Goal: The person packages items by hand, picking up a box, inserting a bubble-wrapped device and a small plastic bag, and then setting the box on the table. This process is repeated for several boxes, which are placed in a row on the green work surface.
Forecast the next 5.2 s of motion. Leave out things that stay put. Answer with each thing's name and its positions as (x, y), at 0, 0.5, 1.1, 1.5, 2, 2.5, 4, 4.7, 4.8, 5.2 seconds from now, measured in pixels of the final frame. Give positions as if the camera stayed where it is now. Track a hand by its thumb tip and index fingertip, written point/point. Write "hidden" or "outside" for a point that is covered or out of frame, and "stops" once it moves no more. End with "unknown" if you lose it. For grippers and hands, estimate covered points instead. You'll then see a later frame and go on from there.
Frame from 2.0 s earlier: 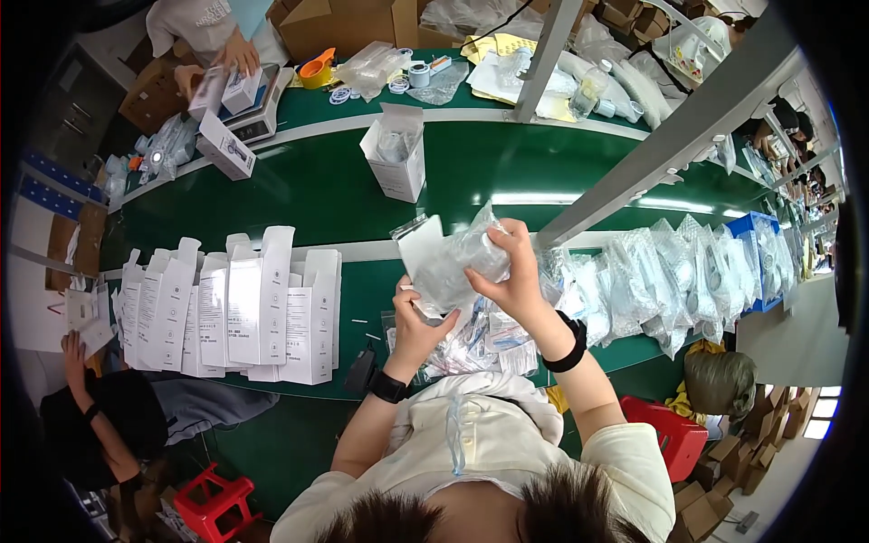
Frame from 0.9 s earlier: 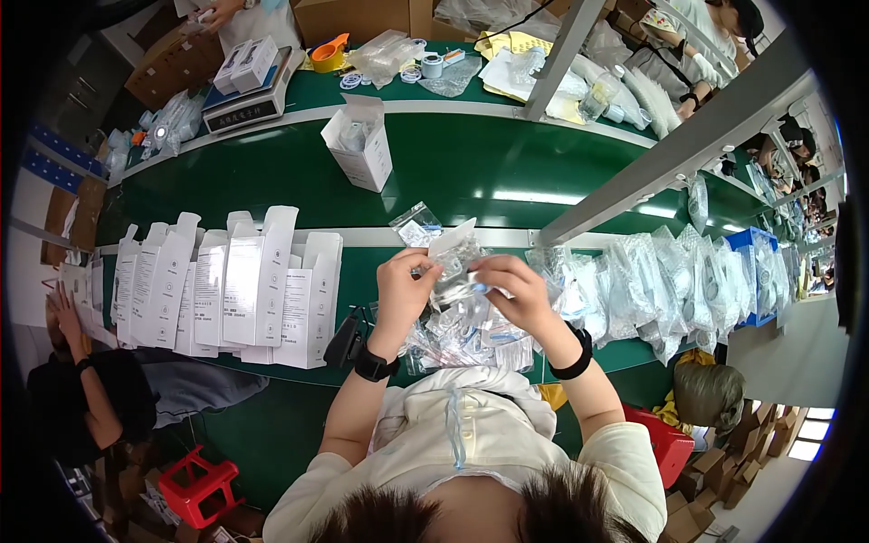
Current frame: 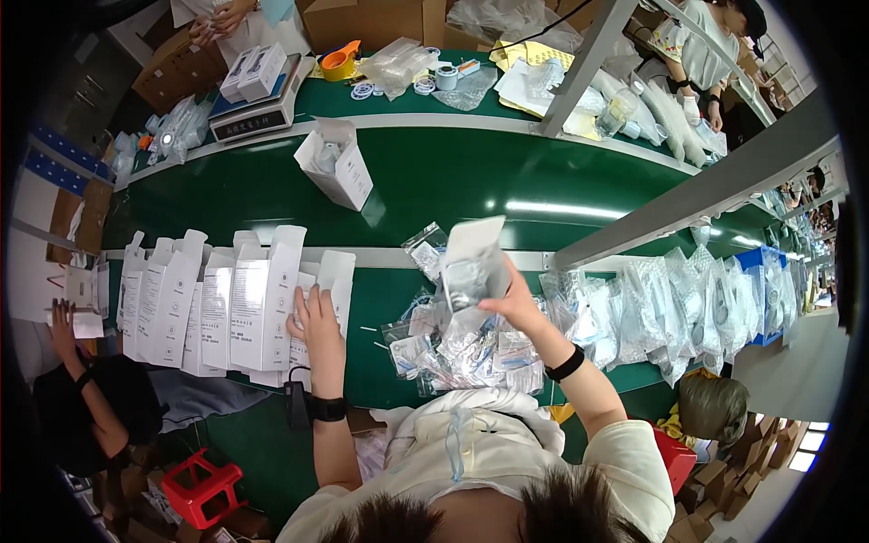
white cardboard box: (472, 271) (305, 182) stops
white cardboard box: (326, 305) (428, 325) (454, 310) (480, 293) (467, 292) (461, 303) (452, 301) (526, 161) (288, 189) (288, 189)
white cardboard box: hidden (375, 300) (375, 300) (375, 300) (375, 300) (375, 300) (375, 300) (428, 280) (429, 284) (460, 258)
bubble-wrapped handheld fan: (470, 281) (444, 175) (444, 175) (444, 175) (444, 175) (444, 175) (444, 175) hidden hidden hidden
bubble-wrapped handheld fan: hidden (655, 308) (673, 300) (689, 312) (533, 271) (463, 305) (453, 308) (511, 168) (490, 166) (490, 166)
small clear accessory bag: (470, 295) (436, 189) (436, 189) (436, 189) hidden hidden hidden hidden hidden hidden
small clear accessory bag: hidden hidden hidden hidden hidden (513, 294) (464, 305) (512, 170) (491, 170) (491, 170)
left hand: (337, 327)/(326, 291) (423, 335)/(402, 294) (446, 344)/(417, 305) (465, 331)/(448, 289) (475, 324)/(433, 292) (458, 339)/(423, 311) (439, 297)/(431, 289) (427, 302)/(389, 243) (429, 307)/(395, 247) (453, 316)/(426, 254)
right hand: (472, 307)/(483, 244) (489, 209)/(530, 171) (639, 288)/(648, 273) (698, 302)/(723, 279) (533, 246)/(550, 221) (509, 292)/(512, 273) (462, 336)/(464, 298) (496, 193)/(548, 161) (489, 216)/(530, 184) (484, 272)/(478, 238)

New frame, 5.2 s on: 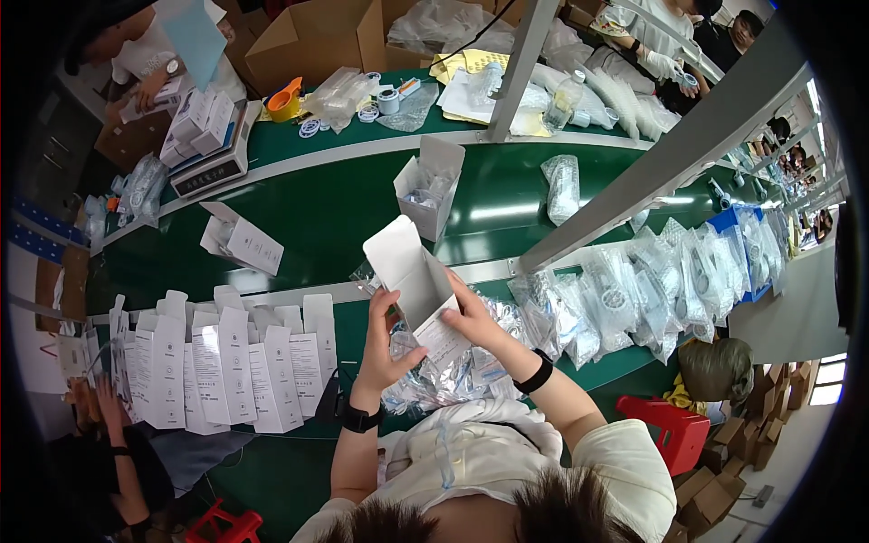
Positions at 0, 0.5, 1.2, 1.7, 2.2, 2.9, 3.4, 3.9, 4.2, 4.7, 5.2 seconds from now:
white cardboard box: (418, 288) (398, 313) (395, 310) (359, 322) (320, 334) (345, 331) (368, 337) (360, 327) (378, 338) (407, 168) (352, 188)
white cardboard box: (314, 358) (314, 358) (314, 358) (314, 358) (314, 358) (314, 358) (314, 358) (314, 358) (314, 358) (314, 358) (372, 362)
bubble-wrapped handheld fan: (561, 189) (551, 189) (427, 207) (320, 316) (297, 345) (326, 344) (358, 353) (366, 349) (371, 347) (407, 162) (351, 183)
bubble-wrapped handheld fan: (528, 212) (528, 212) (528, 212) (528, 212) (528, 212) (528, 212) (528, 212) (528, 212) (528, 212) (528, 212) (507, 206)
small clear accessory bag: hidden hidden hidden hidden (399, 316) (408, 286) (436, 295) (383, 333) (396, 345) (415, 179) (378, 191)
left hand: (425, 342)/(387, 288) (404, 355)/(382, 307) (416, 342)/(376, 314) (401, 343)/(356, 340) (369, 366)/(318, 361) (381, 364)/(357, 342) (374, 334)/(367, 329) (367, 319)/(360, 320) (369, 321)/(365, 319) (330, 358)/(308, 332) (375, 357)/(346, 334)
right hand: (445, 296)/(436, 262) (530, 169)/(544, 158) (450, 181)/(486, 154) (381, 296)/(388, 264) (368, 293)/(350, 274) (408, 278)/(409, 277) (456, 283)/(458, 269) (400, 358)/(389, 340) (406, 352)/(406, 276) (407, 195)/(441, 147) (508, 194)/(542, 187)

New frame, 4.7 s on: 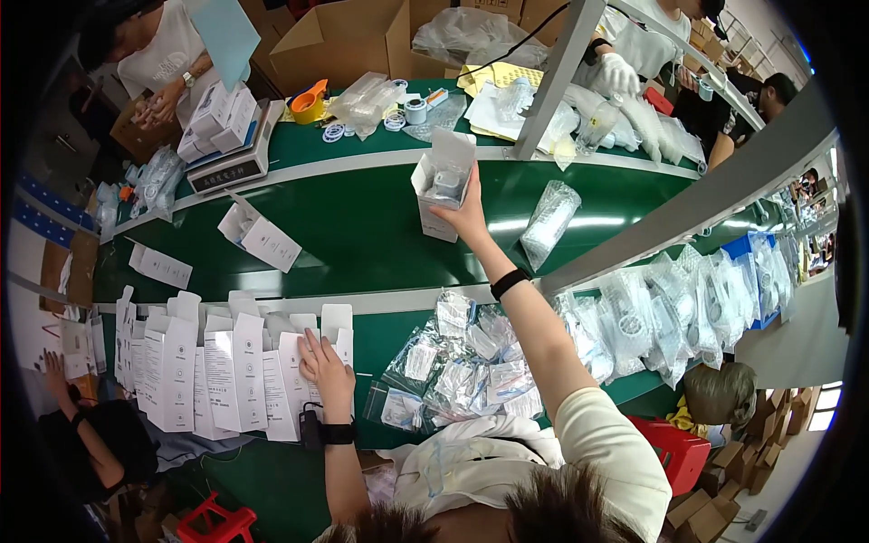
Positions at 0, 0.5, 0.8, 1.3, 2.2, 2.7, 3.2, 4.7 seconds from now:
white cardboard box: (444, 187) (364, 110) stops
white cardboard box: (327, 356) (386, 373) (384, 368) (405, 349) (386, 325) (360, 335) (362, 345) (446, 122)
bubble-wrapped handheld fan: (445, 182) (387, 199) (387, 199) (387, 199) (387, 199) (387, 199) hidden hidden
bubble-wrapped handheld fan: (549, 224) (530, 225) (507, 210) (440, 310) (383, 341) (355, 364) (350, 381) (436, 101)
small clear accessory bag: (443, 194) (405, 205) (405, 205) hidden hidden hidden hidden hidden
small clear accessory bag: (455, 312) (455, 312) (455, 312) (454, 311) (453, 308) (398, 340) hidden hidden
left hand: (343, 366)/(323, 340) (389, 368)/(362, 344) (390, 373)/(367, 340) (426, 362)/(382, 327) (396, 354)/(383, 330) (369, 352)/(359, 325) (341, 360)/(322, 330) (304, 382)/(263, 362)
right hand: (431, 209)/(468, 162) (528, 211)/(562, 206) (525, 203)/(546, 190) (462, 280)/(486, 261) (454, 308)/(449, 284) (426, 336)/(392, 322) (427, 347)/(396, 342) (431, 129)/(473, 119)

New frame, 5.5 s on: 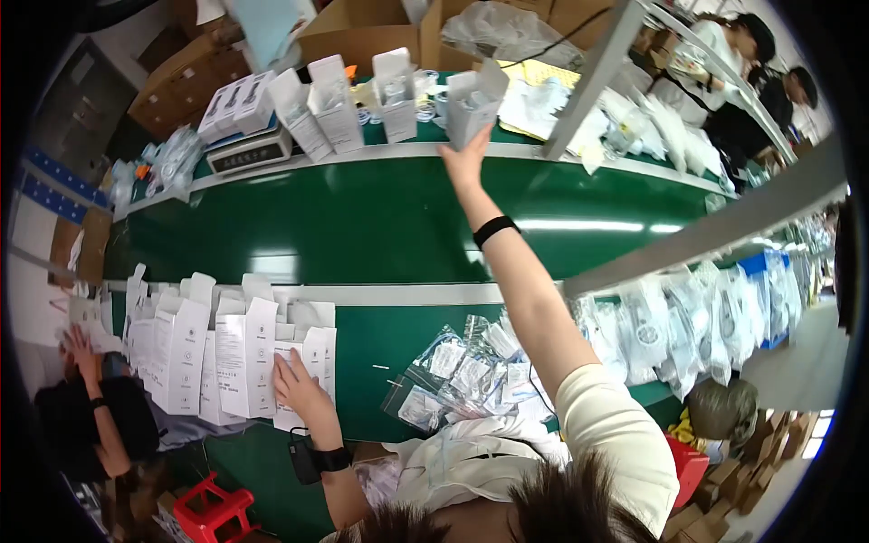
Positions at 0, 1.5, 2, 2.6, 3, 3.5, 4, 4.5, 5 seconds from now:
white cardboard box: (307, 373) (587, 380) (568, 356) (471, 352) (428, 314) (410, 323) (404, 329) (395, 327) (535, 130)
bubble-wrapped handheld fan: hidden (638, 305) (639, 309) (528, 319) (431, 319) (412, 332) (403, 331) (394, 330) (543, 114)
small clear accessory bag: hidden hidden hidden hidden hidden (499, 331) (438, 339) (395, 327) (544, 118)
left hand: (311, 381)/(289, 352) (589, 385)/(598, 344) (540, 386)/(549, 335) (485, 378)/(452, 342) (436, 344)/(392, 326) (401, 335)/(385, 320) (391, 326)/(384, 318) (375, 307)/(369, 310) (376, 334)/(370, 323)
right hand: (434, 147)/(488, 124) (607, 310)/(618, 294) (639, 290)/(646, 264) (522, 319)/(573, 301) (502, 317)/(507, 294) (501, 335)/(498, 324) (454, 335)/(456, 321) (415, 350)/(416, 299) (519, 136)/(567, 135)

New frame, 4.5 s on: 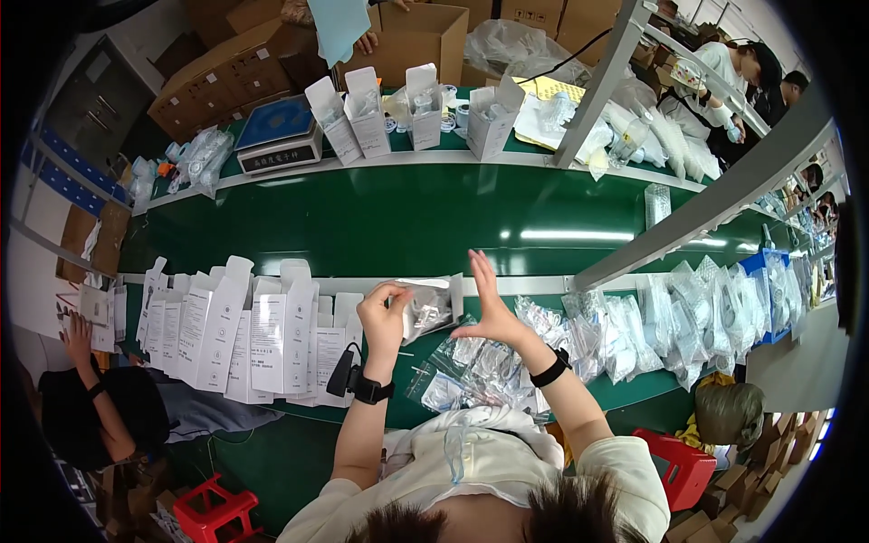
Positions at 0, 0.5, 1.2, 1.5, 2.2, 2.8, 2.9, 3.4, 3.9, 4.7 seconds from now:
white cardboard box: (429, 307) (550, 141) (531, 133) stops
white cardboard box: (282, 333) (282, 333) (282, 333) (301, 325) (440, 309) (441, 292) (436, 295) (427, 290) (424, 289) (430, 303)
bubble-wrapped handheld fan: (426, 312) (557, 126) hidden hidden hidden hidden hidden hidden hidden hidden
bubble-wrapped handheld fan: (657, 208) (657, 208) (657, 208) (657, 208) (616, 221) (534, 185) (521, 202) (489, 268) (456, 256) (438, 300)
small clear accessory bag: (428, 310) (558, 130) hidden hidden hidden hidden hidden hidden hidden hidden
left hand: (409, 291)/(404, 293) (408, 317)/(403, 307) (300, 345)/(267, 317) (313, 359)/(300, 320) (440, 344)/(413, 281) (445, 319)/(417, 272) (444, 318)/(411, 279) (447, 313)/(401, 290) (457, 330)/(412, 306) (436, 328)/(403, 300)
right hand: (445, 331)/(449, 282) (536, 146)/(579, 145) (512, 169)/(550, 153) (413, 298)/(422, 254) (601, 185)/(612, 182) (542, 169)/(565, 152) (534, 190)/(558, 167) (511, 252)/(530, 238) (455, 273)/(485, 246) (471, 339)/(469, 320)

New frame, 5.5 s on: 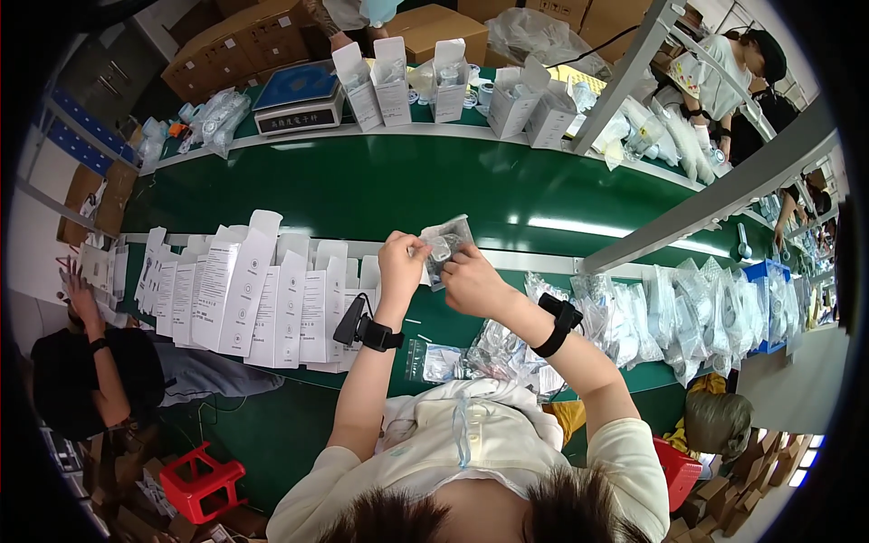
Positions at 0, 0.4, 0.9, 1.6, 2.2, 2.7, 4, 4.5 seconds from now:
white cardboard box: (445, 252) (447, 259) (480, 116) (483, 96) stops
white cardboard box: (357, 305) (357, 305) (357, 305) (357, 305) (460, 279) (509, 292) (472, 261) (454, 254)
bubble-wrapped handheld fan: (440, 248) (442, 253) (479, 97) (478, 79) hidden hidden hidden hidden
bubble-wrapped handheld fan: hidden hidden hidden hidden (668, 294) (662, 301) (522, 226) (534, 232)
left hand: (426, 247)/(418, 246) (427, 252)/(424, 250) (421, 282)/(415, 271) (385, 308)/(363, 286) (449, 323)/(424, 285) (498, 333)/(463, 262) (480, 289)/(447, 263) (469, 291)/(431, 268)
right hand: (461, 287)/(447, 279) (457, 278)/(466, 226) (466, 124)/(509, 126) (468, 116)/(512, 117) (457, 304)/(466, 268) (649, 296)/(660, 291) (510, 223)/(557, 207) (461, 242)/(489, 220)

